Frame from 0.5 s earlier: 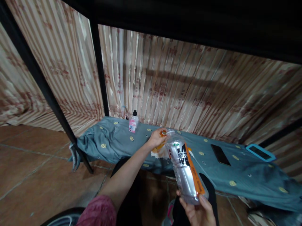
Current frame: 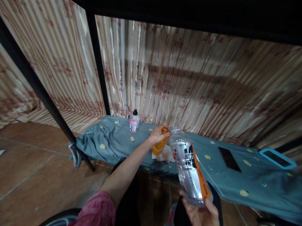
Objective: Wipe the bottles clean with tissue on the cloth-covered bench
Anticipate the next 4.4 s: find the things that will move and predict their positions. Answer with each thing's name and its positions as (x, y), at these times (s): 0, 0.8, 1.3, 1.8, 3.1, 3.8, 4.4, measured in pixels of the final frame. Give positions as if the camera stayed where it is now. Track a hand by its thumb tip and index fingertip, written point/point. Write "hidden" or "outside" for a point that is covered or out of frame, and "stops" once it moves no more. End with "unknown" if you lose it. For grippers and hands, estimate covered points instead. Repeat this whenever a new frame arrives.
large clear bottle with silver and orange label: (189, 168) (187, 168) (183, 172) (161, 172) (141, 133) stops
orange soap bottle: (160, 141) (162, 140) (164, 138) stops
left hand: (169, 134)/(169, 132) (170, 137)/(166, 127) (157, 145)/(150, 135) (161, 175)/(159, 168) (145, 141)/(137, 134) (146, 156)/(140, 145) (168, 148)/(155, 131)
right hand: (207, 195)/(197, 184) (205, 193)/(195, 180) (200, 198)/(189, 184) (175, 202)/(168, 190) (173, 193)/(169, 182) (194, 169)/(196, 166) (190, 154)/(193, 153)

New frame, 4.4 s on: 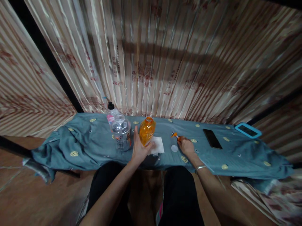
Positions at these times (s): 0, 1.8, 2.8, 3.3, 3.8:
orange pump dispenser top with tube: (178, 137) hidden (147, 109) (145, 113) (145, 113)
left hand: (153, 142)/(137, 125) (151, 139)/(145, 128) stops

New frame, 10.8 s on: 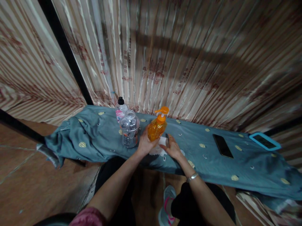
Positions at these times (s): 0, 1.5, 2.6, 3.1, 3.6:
white tissue: (159, 148) (154, 123) (160, 149) (161, 128) (155, 138)
left hand: (159, 138)/(153, 126) (161, 136)/(158, 127) (157, 144)/(160, 139) (162, 124)/(160, 116) (158, 139)/(153, 128)
right hand: (161, 143)/(164, 135) (159, 125)/(153, 118) (154, 161)/(156, 152) (165, 121)/(161, 122) (167, 123)/(160, 122)

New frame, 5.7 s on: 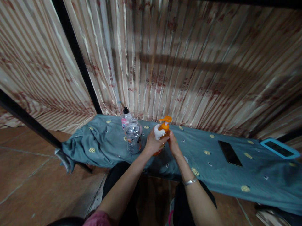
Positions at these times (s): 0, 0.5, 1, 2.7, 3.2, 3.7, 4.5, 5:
orange soap bottle: hidden (161, 138) (164, 143) (172, 139) (169, 138) (168, 141) (167, 136) (166, 136)
orange pump dispenser top with tube: hidden (167, 123) (170, 126) (186, 118) (176, 122) (176, 122) (174, 123) (172, 122)
white tissue: (159, 132) (153, 148) (156, 131) (165, 166) (155, 156) (178, 162) (175, 135) (177, 132)
left hand: (167, 137)/(162, 127) (164, 153)/(157, 140) (162, 132)/(163, 129) (162, 156)/(169, 158) (162, 159)/(158, 155) (183, 173)/(177, 148) (170, 146)/(167, 132) (170, 145)/(165, 131)

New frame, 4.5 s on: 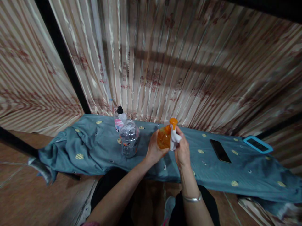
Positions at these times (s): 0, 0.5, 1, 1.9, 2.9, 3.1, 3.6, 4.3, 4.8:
white tissue: (175, 137) (175, 134) (168, 137) (168, 142) (166, 148) (173, 143) (169, 142) (166, 153) (164, 163)
left hand: (169, 148)/(165, 133) (168, 147)/(163, 132) (169, 148)/(161, 131) (161, 149)/(159, 131) (160, 141)/(158, 130) (161, 139)/(159, 130) (161, 142)/(160, 129) (162, 141)/(160, 130) (159, 144)/(159, 148)
right hand: (184, 135)/(173, 125) (172, 128)/(168, 128) (165, 135)/(169, 128) (162, 141)/(177, 131) (161, 142)/(165, 138) (168, 139)/(174, 130) (171, 138)/(171, 131) (163, 151)/(168, 142) (166, 162)/(165, 154)

